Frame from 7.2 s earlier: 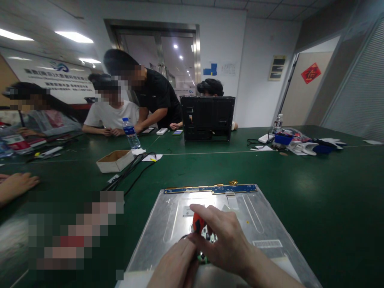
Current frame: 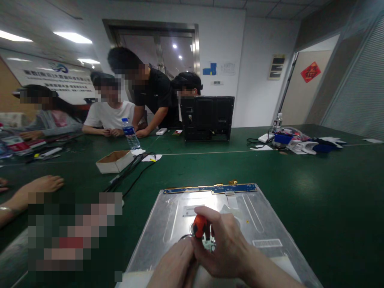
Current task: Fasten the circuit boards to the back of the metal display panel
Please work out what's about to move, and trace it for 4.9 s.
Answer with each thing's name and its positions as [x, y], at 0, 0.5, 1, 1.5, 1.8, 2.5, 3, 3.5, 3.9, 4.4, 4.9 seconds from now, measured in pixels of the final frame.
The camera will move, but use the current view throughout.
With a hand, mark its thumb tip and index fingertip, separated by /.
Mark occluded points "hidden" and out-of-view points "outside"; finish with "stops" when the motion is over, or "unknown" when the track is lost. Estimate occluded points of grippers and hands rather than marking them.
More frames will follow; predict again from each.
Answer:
right hand: [197, 239]/[193, 212] [189, 241]/[191, 211] [198, 241]/[194, 207] [191, 239]/[188, 209] [196, 239]/[192, 208] [190, 240]/[188, 209] [198, 239]/[190, 213] [199, 242]/[191, 209] [191, 242]/[189, 208] [188, 241]/[189, 211] [196, 236]/[192, 206]

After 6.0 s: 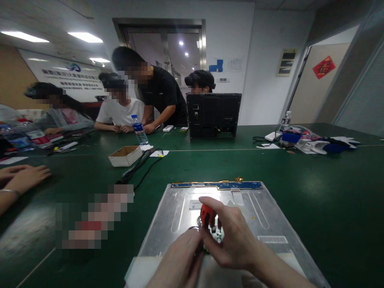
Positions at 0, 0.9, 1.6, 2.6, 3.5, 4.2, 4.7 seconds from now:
left hand: [202, 254]/[210, 249] [201, 256]/[209, 253] [200, 257]/[210, 252] [202, 254]/[211, 246] [201, 255]/[213, 247] [202, 252]/[212, 245] [206, 246]/[215, 238]
right hand: [204, 230]/[198, 200] [205, 229]/[198, 196] [207, 230]/[200, 198] [200, 228]/[200, 193] [204, 230]/[200, 196] stops

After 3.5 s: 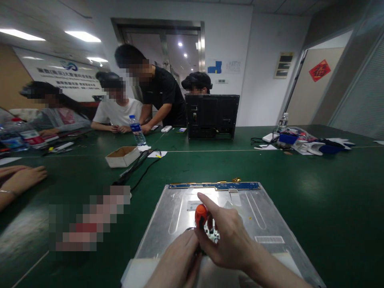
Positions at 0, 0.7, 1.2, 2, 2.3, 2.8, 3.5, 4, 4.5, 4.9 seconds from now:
left hand: [198, 256]/[210, 248] [199, 254]/[209, 247] [203, 247]/[213, 239] [199, 255]/[207, 252] [198, 256]/[206, 252] [199, 255]/[210, 248] [198, 257]/[211, 248] [199, 255]/[210, 248] [201, 254]/[208, 252] [199, 254]/[206, 254]

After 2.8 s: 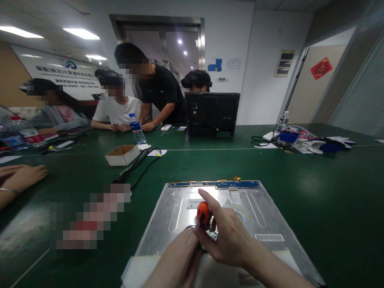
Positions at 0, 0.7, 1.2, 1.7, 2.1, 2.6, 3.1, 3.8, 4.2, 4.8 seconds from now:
orange and black screwdriver: [202, 219] [202, 220] [204, 219] [202, 218] [203, 218] [201, 219] [202, 219] [202, 219] [207, 216] [249, 187]
left hand: [199, 252]/[210, 245] [198, 255]/[211, 245] [199, 253]/[210, 246] [201, 251]/[208, 250] [199, 252]/[206, 251] [199, 251]/[209, 247] [198, 252]/[210, 245] [199, 253]/[211, 243] [199, 255]/[205, 251] [187, 233]/[190, 231]
right hand: [200, 230]/[198, 192] [201, 229]/[195, 199] [203, 232]/[195, 197] [202, 230]/[196, 193] [204, 233]/[196, 195] [202, 232]/[195, 197] [202, 230]/[196, 197] [201, 229]/[197, 196] [205, 223]/[206, 191] [243, 187]/[256, 179]

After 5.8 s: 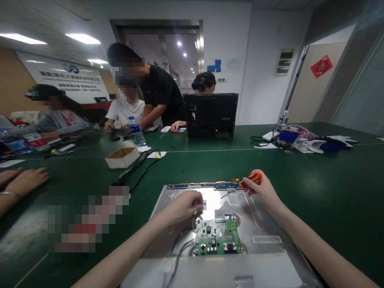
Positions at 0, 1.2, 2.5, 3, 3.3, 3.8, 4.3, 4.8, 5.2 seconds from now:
left hand: [201, 207]/[201, 210] [230, 216]/[234, 220] [231, 218]/[233, 221] [232, 217]/[231, 219] [233, 220]/[231, 218] [231, 218]/[231, 219] stops
right hand: [242, 177]/[251, 176] [251, 173]/[257, 173] stops

